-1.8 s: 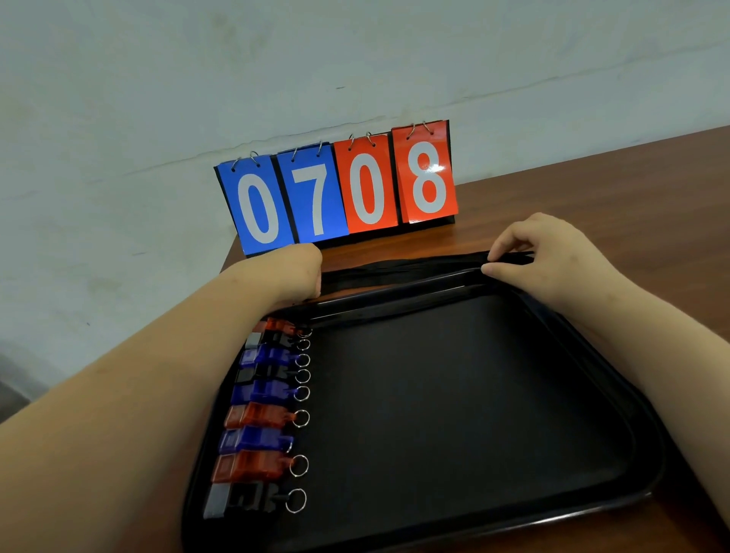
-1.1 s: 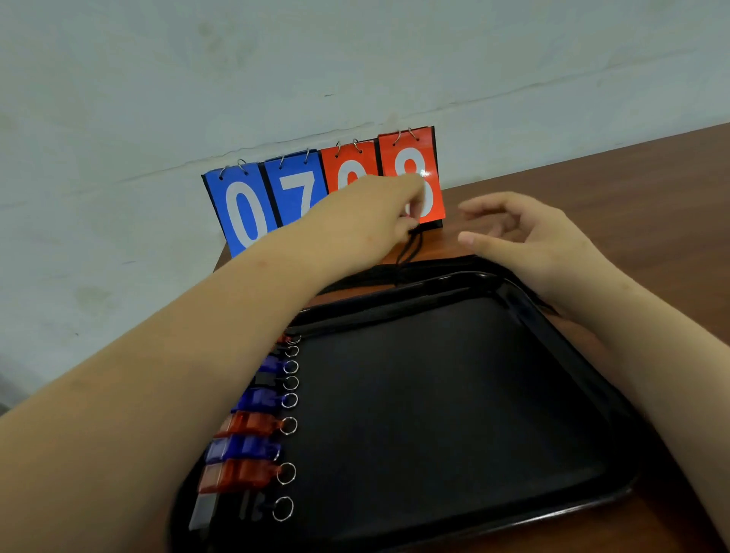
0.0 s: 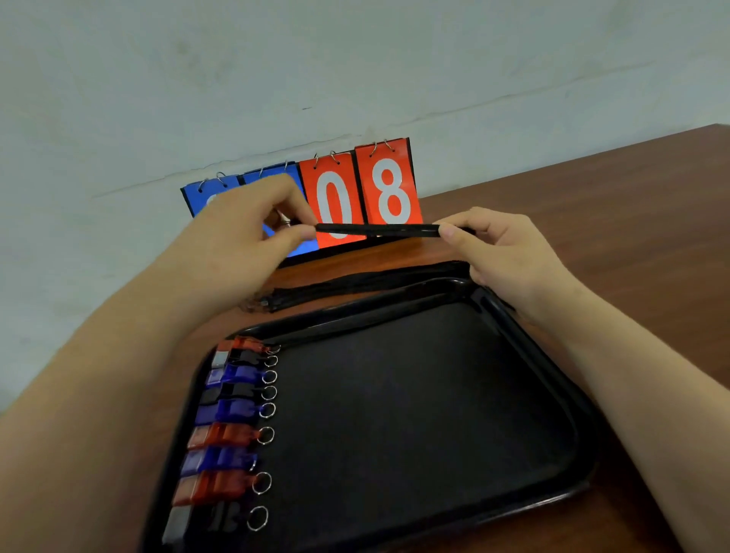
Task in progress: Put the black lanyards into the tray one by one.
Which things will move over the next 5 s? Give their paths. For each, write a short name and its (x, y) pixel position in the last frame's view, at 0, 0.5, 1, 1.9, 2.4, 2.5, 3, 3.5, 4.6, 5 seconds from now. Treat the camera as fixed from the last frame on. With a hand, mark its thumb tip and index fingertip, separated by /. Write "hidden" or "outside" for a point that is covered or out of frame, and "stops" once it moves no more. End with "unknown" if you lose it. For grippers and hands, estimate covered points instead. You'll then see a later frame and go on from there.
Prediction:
black lanyard: (394, 230) (383, 269) (377, 305) (377, 330) stops
left hand: (315, 227)/(316, 230) (275, 303)/(278, 301) (280, 346)/(283, 345) (279, 355)/(283, 353) (286, 353)/(285, 346) (288, 348)/(283, 340) (269, 304)/(269, 309) (287, 295)/(293, 291) (381, 229)/(385, 228) (400, 237)/(398, 239)
right hand: (447, 226)/(433, 228) (442, 239)/(436, 236) (460, 261)/(457, 262) (454, 308)/(478, 299) (447, 293)/(474, 291) (443, 287)/(470, 288) (419, 294)/(438, 294) (419, 288)/(424, 281) (428, 242)/(413, 206) (428, 240)/(412, 249)

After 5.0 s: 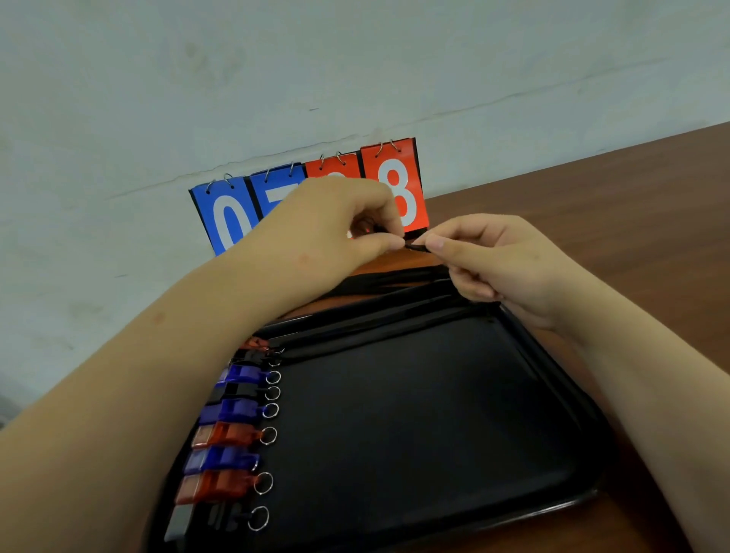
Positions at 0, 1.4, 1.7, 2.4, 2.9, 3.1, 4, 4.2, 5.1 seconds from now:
black lanyard: (415, 245) (387, 344) (385, 350) stops
left hand: (403, 238)/(401, 240) (289, 370)/(283, 365) (287, 371)/(283, 367) (294, 370)/(285, 367) (293, 368)/(284, 370) (300, 356)/(288, 360) (290, 303)/(282, 303) (291, 304)/(287, 306) (405, 213)/(409, 207)
right hand: (431, 241)/(415, 250) (474, 305)/(484, 304) (469, 316)/(485, 307) (463, 312)/(480, 301) (441, 285)/(457, 283) (407, 304)/(417, 302) (412, 289)/(413, 280) (413, 289)/(412, 280) (431, 241)/(401, 240)

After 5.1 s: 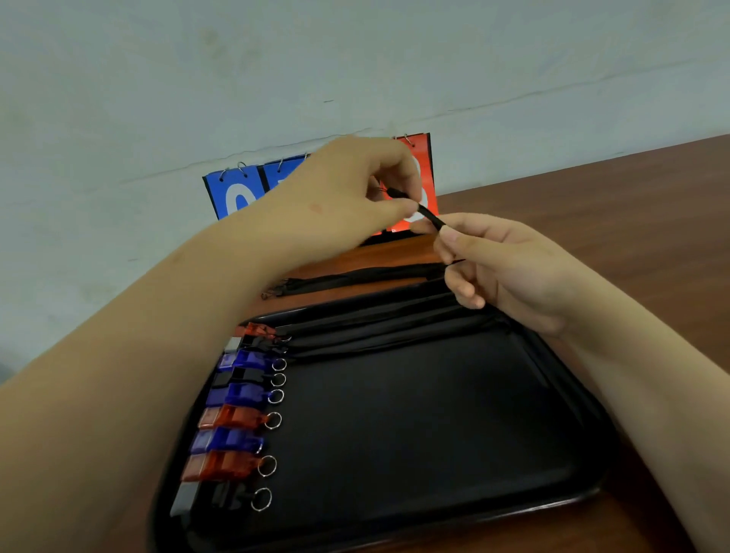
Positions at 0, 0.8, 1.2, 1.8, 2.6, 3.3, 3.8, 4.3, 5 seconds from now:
black lanyard: (433, 219) (421, 231) (401, 238) (406, 296) (397, 354) (399, 359) (398, 357) (389, 359) (389, 359)
left hand: (418, 206)/(423, 201) (280, 257)/(282, 253) (279, 283)/(279, 281) (293, 320)/(294, 323) (291, 375)/(290, 372) (291, 378)/(286, 373) (295, 377)/(286, 373) (296, 314)/(282, 313) (282, 288)/(281, 292)
right hand: (442, 235)/(412, 234) (482, 218)/(478, 220) (490, 208)/(479, 215) (493, 265)/(499, 281) (498, 325)/(498, 326) (492, 335)/(512, 319) (487, 346)/(508, 324) (429, 283)/(445, 285) (437, 283)/(442, 286)

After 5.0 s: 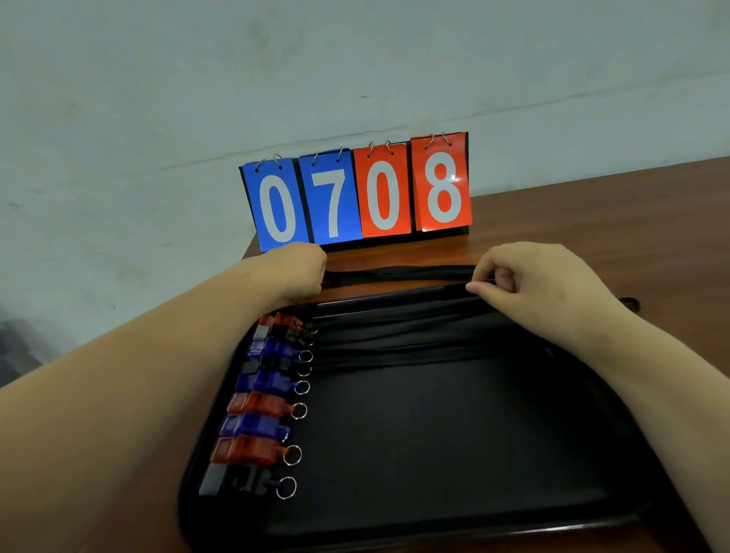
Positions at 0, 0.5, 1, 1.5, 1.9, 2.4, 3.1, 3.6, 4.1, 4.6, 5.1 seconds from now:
black lanyard: hidden (455, 247) (424, 245) (424, 256) (424, 240) (447, 281) (448, 378) (447, 378) (442, 367) (441, 373) (443, 373)
left hand: (310, 281)/(308, 285) (433, 218)/(437, 219) (346, 228)/(346, 226) (310, 255)/(318, 255) (310, 253)/(313, 252) (325, 285)/(323, 277) (322, 368)/(318, 371) (345, 402)/(347, 394) (312, 379)/(317, 378) (313, 380)/(321, 374) (327, 383)/(320, 383)
right hand: (470, 285)/(476, 289) (464, 265)/(457, 214) (476, 250)/(451, 254) (494, 251)/(496, 251) (508, 235)/(524, 242) (558, 285)/(562, 298) (573, 336)/(571, 330) (574, 336)/(573, 333) (570, 343)/(575, 343) (572, 341)/(578, 330) (566, 342)/(572, 333)

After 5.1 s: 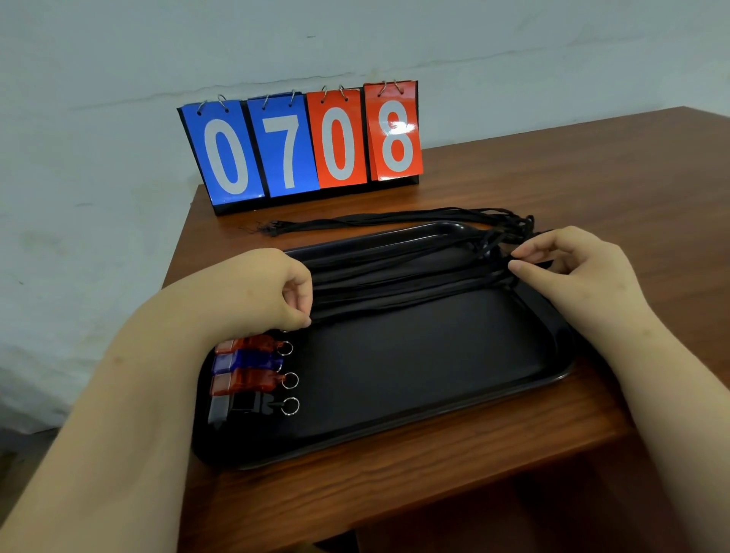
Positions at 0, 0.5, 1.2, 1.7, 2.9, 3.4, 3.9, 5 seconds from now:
black lanyard: (413, 301) (390, 307) stops
black lanyard: hidden hidden hidden (325, 224) outside (410, 249) (406, 306) (409, 319)
left hand: (310, 319)/(306, 319) (332, 285)/(326, 283) (261, 221)/(262, 213) (273, 219)/(268, 223) unknown
right hand: (511, 264)/(516, 255) (514, 258)/(516, 254) (366, 204)/(368, 203) (330, 221)/(334, 220) outside (523, 243)/(545, 283) (524, 308)/(527, 301) (562, 270)/(555, 270)

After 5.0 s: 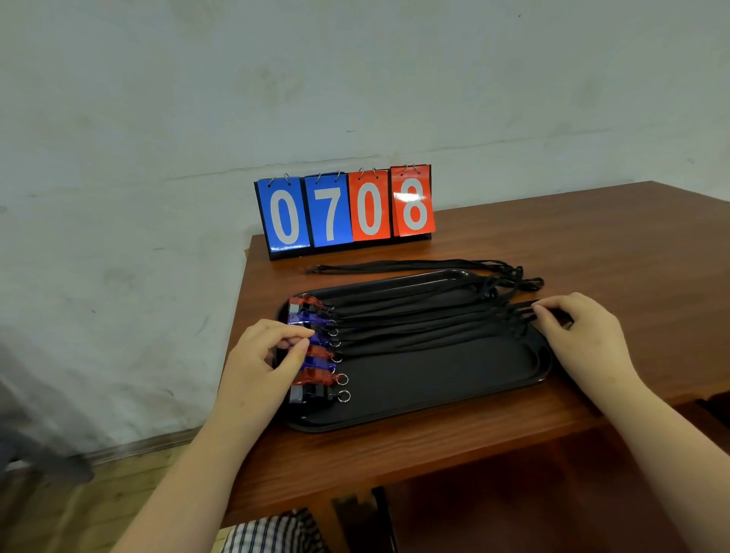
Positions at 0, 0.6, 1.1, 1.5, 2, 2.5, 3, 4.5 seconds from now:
black lanyard: hidden hidden hidden hidden (351, 272) (351, 241) (385, 156) (434, 340)
left hand: (302, 344)/(314, 332) (301, 341)/(308, 332) (295, 332)/(304, 325) (299, 259)/(305, 256) (318, 275)/(324, 265) (305, 223)/(310, 224) (280, 169)/(279, 167) (314, 350)/(320, 342)
right hand: (540, 305)/(536, 305) (532, 311)/(520, 311) (529, 303)/(516, 301) (406, 272)/(403, 268) (360, 274)/(359, 269) (363, 240)/(363, 245) (404, 148)/(406, 148) (521, 311)/(521, 314)

